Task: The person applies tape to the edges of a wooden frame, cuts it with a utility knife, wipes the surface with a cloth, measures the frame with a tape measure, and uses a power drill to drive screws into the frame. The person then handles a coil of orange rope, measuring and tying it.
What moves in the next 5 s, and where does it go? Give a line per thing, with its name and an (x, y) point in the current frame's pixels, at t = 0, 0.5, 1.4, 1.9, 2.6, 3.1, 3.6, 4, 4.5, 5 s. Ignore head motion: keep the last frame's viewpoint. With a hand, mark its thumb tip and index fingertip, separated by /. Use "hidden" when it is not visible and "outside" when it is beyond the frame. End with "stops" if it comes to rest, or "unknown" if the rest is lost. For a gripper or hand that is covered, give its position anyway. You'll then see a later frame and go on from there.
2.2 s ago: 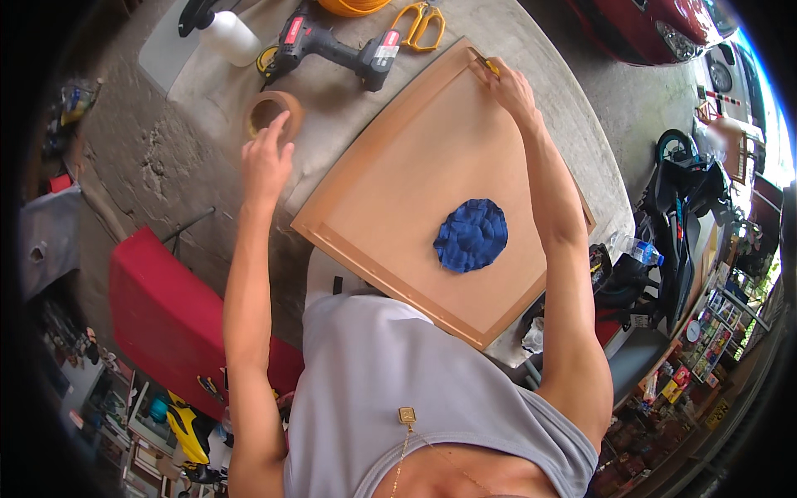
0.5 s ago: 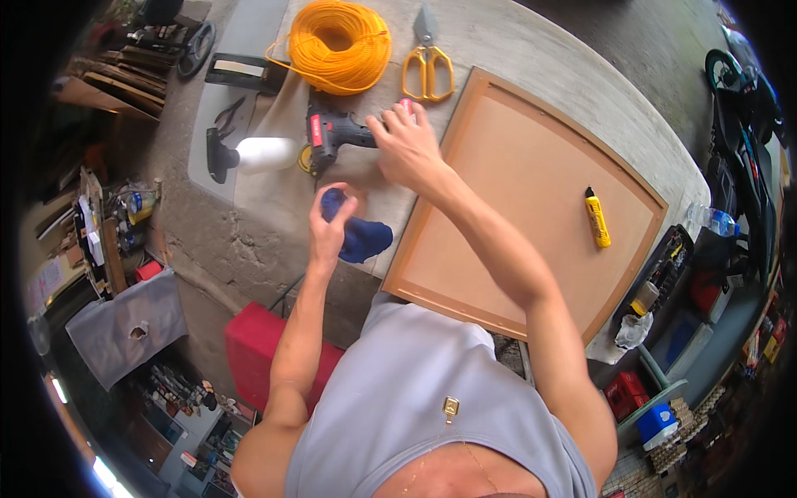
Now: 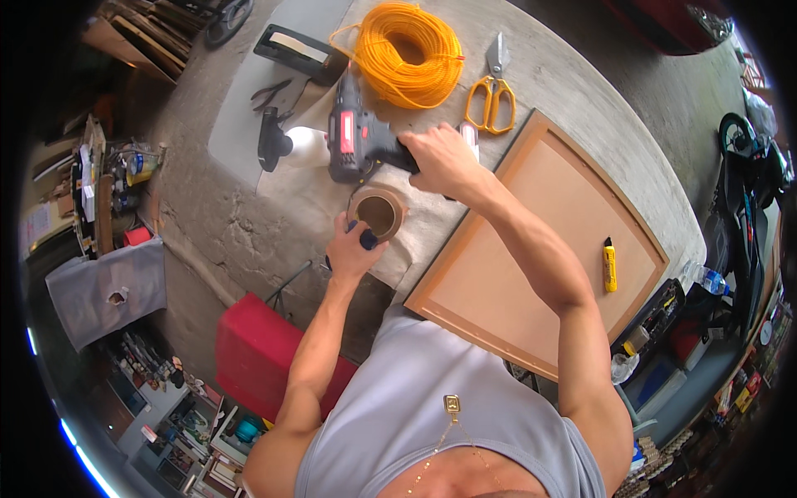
brown tape roll: (377, 213) (304, 179) (298, 175) stops
blue cloth: (362, 237) (306, 219) (412, 210) (408, 227) (463, 227) (509, 145) (452, 258) (442, 289) (512, 151) (420, 324)
black and red cordless drill: (371, 137) (291, 95) (327, 98) stops
white spray bottle: (301, 146) (291, 145) (333, 180) stops
left hand: (383, 246)/(364, 223) (318, 203)/(298, 195) (423, 217)/(418, 199) (411, 219)/(403, 198) (471, 207)/(471, 203) (531, 117)/(530, 109) (442, 246)/(442, 245) (426, 272)/(426, 270) (527, 115)/(522, 109) (419, 292)/(416, 289)
right hand: (418, 167)/(412, 149) (313, 111)/(314, 111) (548, 233)/(559, 224) (546, 232)/(559, 223) (542, 234)/(556, 224) (540, 237)/(555, 227) (542, 231)/(555, 224) stops

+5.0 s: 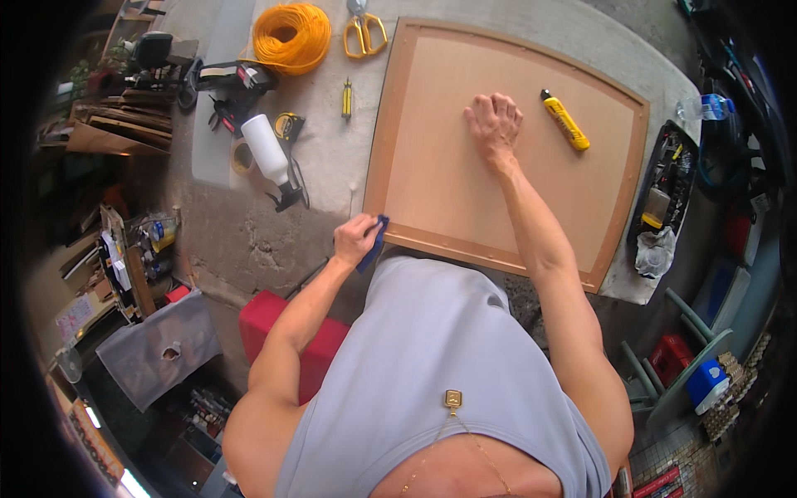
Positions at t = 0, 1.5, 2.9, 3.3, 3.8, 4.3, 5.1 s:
wooden picture frame: (496, 147) (496, 147) (509, 148) (510, 154) (654, 60) outside (712, 101)
yellow utility knife: (565, 121) (328, 167) (312, 151) stops
blue cloth: (372, 245) (318, 173) stops
left hand: (379, 223)/(374, 221) (361, 100)/(350, 86) (359, 203)/(347, 209) (345, 207)/(330, 212) outside unknown
right hand: (469, 114)/(477, 101) (331, 167)/(331, 150) (584, 263)/(601, 265) (594, 265)/(602, 274) unknown

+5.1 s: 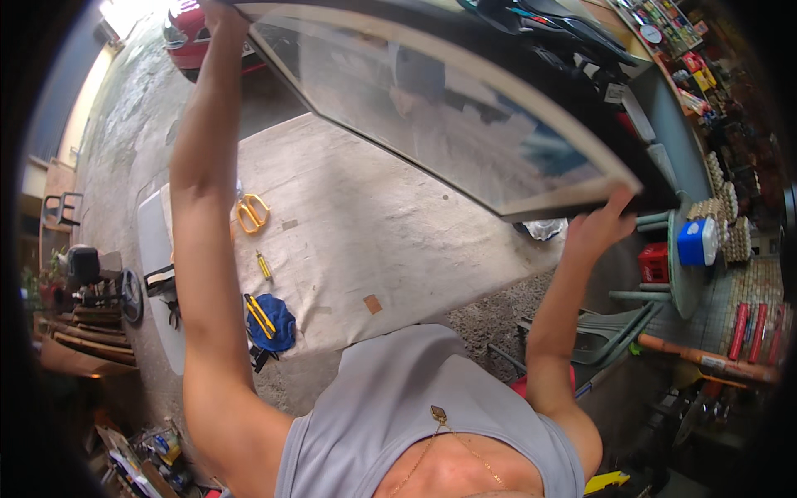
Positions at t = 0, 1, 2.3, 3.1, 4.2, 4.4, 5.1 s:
wooden picture frame: (442, 112) (344, 251) (395, 218) stops
yellow and black tape measure: (234, 305) (234, 305) (234, 305) (283, 268) (459, 287) (459, 287) (467, 282)
small yellow screwdriver: (264, 266) (264, 266) (264, 266) (309, 272) (491, 287) (497, 304) (481, 275)
left hand: outside (228, 266)/(242, 275) (273, 281)/(261, 280) (289, 276)/(275, 256) (355, 150)/(323, 143) (442, 134)/(410, 116) (467, 295)/(462, 279)
right hand: (617, 179)/(624, 174) (440, 235)/(453, 224) (401, 244)/(406, 232) (299, 264)/(303, 271) (475, 291)/(481, 283) (482, 305)/(487, 300) (470, 279)/(467, 277)

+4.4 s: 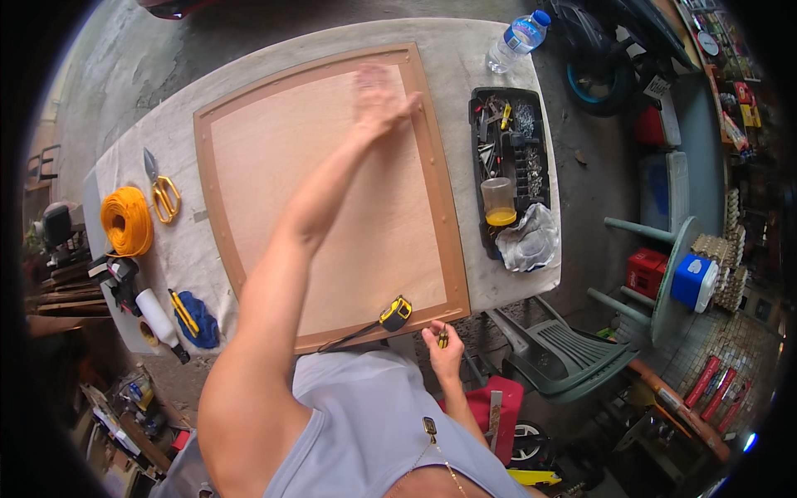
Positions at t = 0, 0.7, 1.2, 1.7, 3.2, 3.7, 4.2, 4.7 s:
yellow and black tape measure: (396, 314) (407, 309) (387, 337) (277, 351) (282, 350) (288, 364) (287, 363) (281, 355)
small yellow screwdriver: (442, 336) (430, 298) (456, 321) (477, 300) stops
left hand: (418, 93)/(379, 63) (408, 317)/(406, 297) (376, 339)/(382, 321) (268, 342)/(266, 329) (288, 338)/(274, 326) (293, 350)/(280, 346) (293, 351)/(277, 350) (286, 342)/(281, 335)
right hand: (425, 331)/(433, 324) (417, 297)/(416, 290) (439, 317)/(439, 308) (465, 295)/(470, 289) stops

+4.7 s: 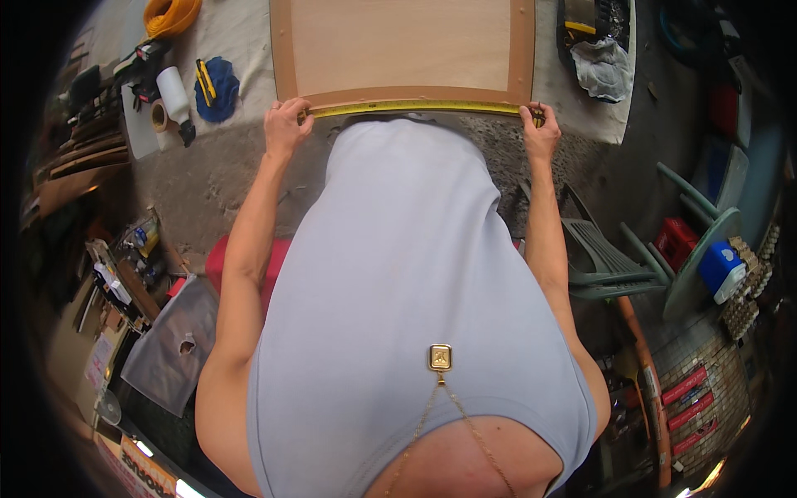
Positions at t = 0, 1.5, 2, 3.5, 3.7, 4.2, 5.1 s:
yellow and black tape measure: (300, 115) (305, 105) (307, 107) outside outside outside outside
small yellow screwdriver: (538, 116) (463, 119) hidden outside outside hidden outside
left hand: (309, 116)/(306, 107) (310, 110)/(309, 105) (308, 112)/(310, 107) outside outside stops
right hand: (523, 107)/(532, 106) (460, 123)/(466, 112) (451, 122)/(462, 123) outside outside outside outside

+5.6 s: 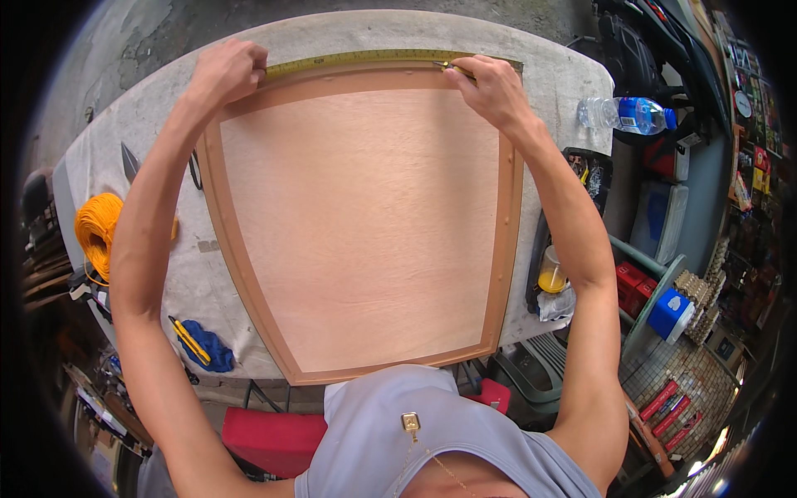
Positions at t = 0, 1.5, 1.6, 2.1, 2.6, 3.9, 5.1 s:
yellow and black tape measure: (258, 73) (180, 341) (165, 323) (144, 304) stops
small yellow screwdriver: (456, 68) (302, 293) (254, 280) (207, 303) (172, 322) stops
left hand: (252, 72)/(252, 69) (199, 320)/(127, 300) (183, 309)/(124, 283) (179, 279)/(161, 264) (582, 182)/(590, 173) (596, 174)/(597, 168) (424, 221)/(432, 214)
right hand: (449, 72)/(455, 67) (300, 299)/(300, 282) (249, 290)/(248, 274) (290, 358)/(288, 353) (571, 218)/(572, 208) (576, 226)/(576, 221) (591, 223)/(593, 217)

